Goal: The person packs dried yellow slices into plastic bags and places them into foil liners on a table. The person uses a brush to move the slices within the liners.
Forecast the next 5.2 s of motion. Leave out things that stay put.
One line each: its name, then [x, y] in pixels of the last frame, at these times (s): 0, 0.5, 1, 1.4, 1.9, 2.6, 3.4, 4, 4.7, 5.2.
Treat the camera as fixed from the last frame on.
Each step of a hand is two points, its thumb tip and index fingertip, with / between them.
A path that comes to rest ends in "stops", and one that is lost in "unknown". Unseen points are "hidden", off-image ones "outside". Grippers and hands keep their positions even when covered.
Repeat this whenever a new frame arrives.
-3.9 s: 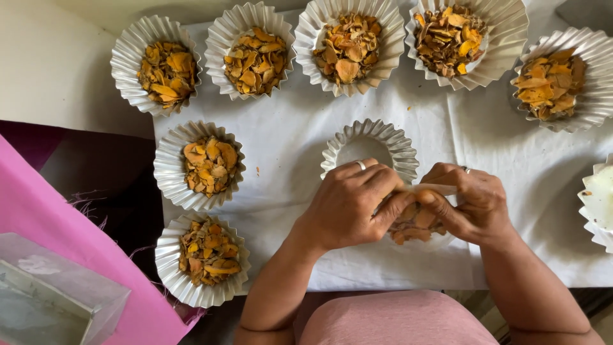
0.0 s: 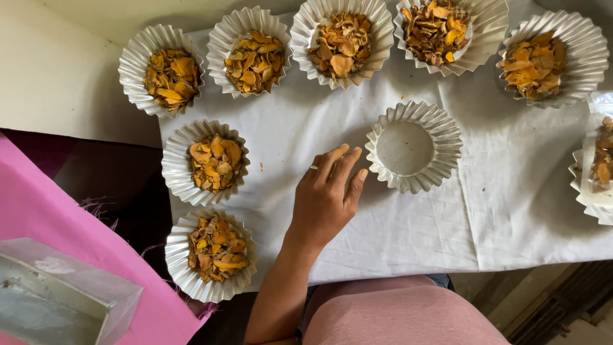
red silicone brush with clear handle: hidden [345, 180] [314, 215] [307, 221] [265, 232] [256, 224] [246, 195] [222, 179] [274, 205] [257, 203]
fluted foil liner with dried slices: [553, 59] [553, 59] [553, 59] [532, 71] [502, 83] [306, 152] stops
long dried yellow slice: hidden hidden hidden hidden hidden hidden hidden hidden [308, 122] [337, 99]
left hand: [364, 171]/[359, 150] [340, 182]/[355, 167] [327, 203]/[319, 184] [320, 207]/[314, 190] [275, 223]/[272, 210] [263, 237]/[254, 204] [257, 188]/[243, 145] [247, 154]/[200, 148] [307, 164]/[293, 161] [280, 156]/[268, 151]

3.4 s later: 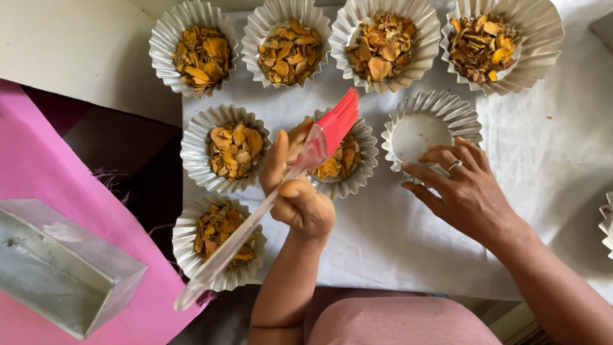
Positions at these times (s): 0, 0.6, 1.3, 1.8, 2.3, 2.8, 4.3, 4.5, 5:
red silicone brush with clear handle: [276, 194] [249, 172] [299, 206] [283, 202] [250, 193] [249, 191] [258, 204] [260, 203] [283, 211]
long dried yellow slice: hidden hidden [365, 132] [402, 111] [398, 126] [394, 141] stops
left hand: [289, 188]/[280, 141] [278, 149]/[231, 137] [338, 168]/[324, 163] [312, 157]/[301, 149] [283, 157]/[274, 146] [289, 156]/[273, 147] [302, 152]/[291, 145] [304, 153]/[293, 146] [318, 158]/[314, 153]
right hand: [406, 182]/[404, 166] [323, 170]/[323, 155] [369, 148]/[362, 144] [432, 127]/[424, 115] [334, 152]/[338, 145] [329, 149]/[339, 151] [333, 173]/[343, 165] [334, 171]/[341, 164] [359, 143]/[358, 136]

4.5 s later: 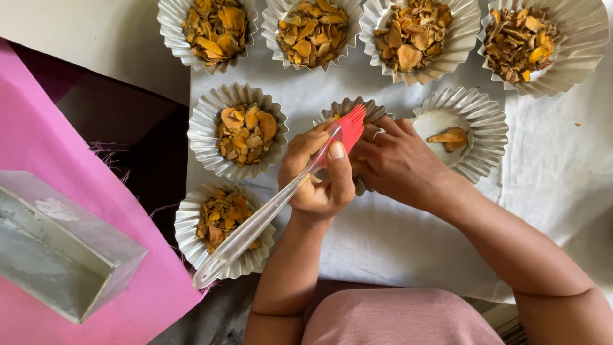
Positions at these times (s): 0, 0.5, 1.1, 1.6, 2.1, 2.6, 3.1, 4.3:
red silicone brush with clear handle: [284, 195] [307, 204] [288, 205] [290, 206] [309, 218] [294, 209] [280, 195] [304, 203]
rounded dried yellow slice: hidden [391, 130] [430, 142] [465, 153] [465, 153] [465, 153] [465, 153] hidden
dried yellow slice: hidden hidden hidden hidden [380, 124] [458, 129] [452, 134] hidden
left hand: [336, 144]/[325, 135] [349, 150]/[345, 144] [331, 148]/[317, 142] [337, 153]/[327, 144] [348, 164]/[340, 153] [336, 152]/[318, 142] [332, 147]/[308, 130] [341, 147]/[333, 140]
right hand: [353, 163]/[361, 156] [391, 137]/[390, 129] [373, 133]/[375, 115] [363, 136]/[371, 141] [386, 128]/[378, 126] [467, 128]/[470, 125] [364, 132]/[375, 131] [454, 139]/[465, 140]

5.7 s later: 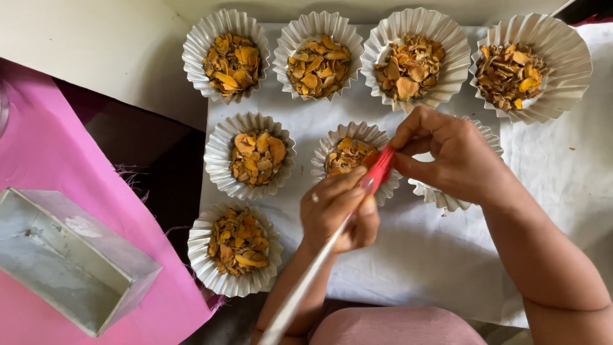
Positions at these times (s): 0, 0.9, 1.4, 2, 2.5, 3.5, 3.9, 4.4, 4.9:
red silicone brush with clear handle: [330, 241] [311, 233] [302, 229] [310, 224] [307, 226] [309, 208] [293, 223] [297, 218] [307, 226]
left hand: [373, 198]/[363, 192] [346, 181]/[333, 176] [341, 180]/[330, 178] [344, 173]/[334, 169] [344, 173]/[337, 167] [342, 161]/[332, 155] [331, 171]/[323, 165] [336, 168]/[328, 162] [346, 177]/[337, 173]
right hand: [388, 161]/[393, 147] [372, 187]/[387, 161] [383, 176]/[385, 171] [443, 159]/[458, 162] [360, 171]/[369, 153] [462, 178]/[473, 170] [354, 178]/[357, 170] [354, 176]/[362, 171] [393, 171]/[396, 174]

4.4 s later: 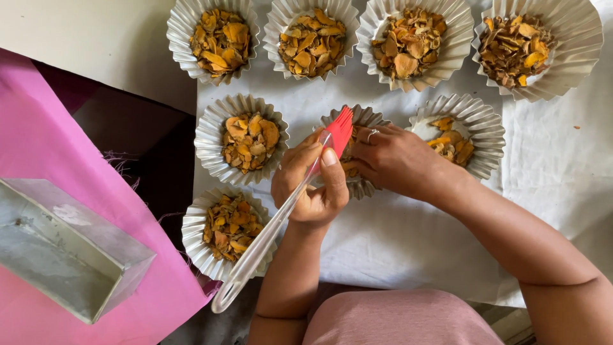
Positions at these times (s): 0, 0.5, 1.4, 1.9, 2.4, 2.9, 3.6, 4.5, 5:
red silicone brush with clear handle: [288, 204] [300, 212] [299, 211] [296, 215] [298, 212] [297, 205] [274, 207] [280, 201] [302, 194]
left hand: [328, 151]/[321, 145] [340, 160]/[330, 156] [338, 156]/[326, 153] [337, 159]/[331, 153] [340, 167]/[329, 163] [343, 163]/[332, 156] [324, 160]/[315, 156] [329, 154]/[322, 148] [345, 150]/[340, 146]
right hand: [350, 160]/[359, 155] [390, 154]/[392, 157] [374, 155]/[377, 138] [354, 157]/[367, 149] [380, 141]/[374, 133] [389, 148]/[376, 142] [365, 155]/[362, 154] [368, 139]/[374, 145] [383, 120]/[379, 113]

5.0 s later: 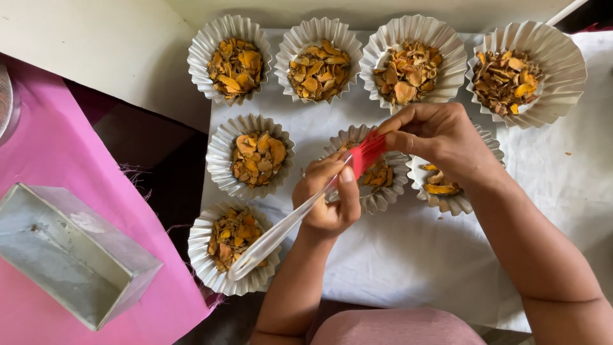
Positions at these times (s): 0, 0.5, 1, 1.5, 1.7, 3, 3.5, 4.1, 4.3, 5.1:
red silicone brush with clear handle: [306, 207] [298, 213] [285, 216] [286, 219] [287, 218] [302, 216] [297, 212] [291, 218] [289, 218] [286, 217]
left hand: [348, 167]/[343, 164] [339, 171]/[332, 164] [327, 174]/[319, 168] [330, 173]/[325, 169] [330, 174]/[325, 168] [343, 177]/[338, 175] [340, 173]/[332, 167] [338, 174]/[333, 168] stops
right hand: [383, 142]/[379, 135] [428, 157]/[421, 147] [406, 164]/[399, 160] [353, 180]/[362, 174] [361, 174]/[363, 170] [388, 154]/[379, 149] [464, 158]/[446, 148] [369, 180]/[367, 170] [369, 173]/[371, 175] [360, 171]/[369, 172]

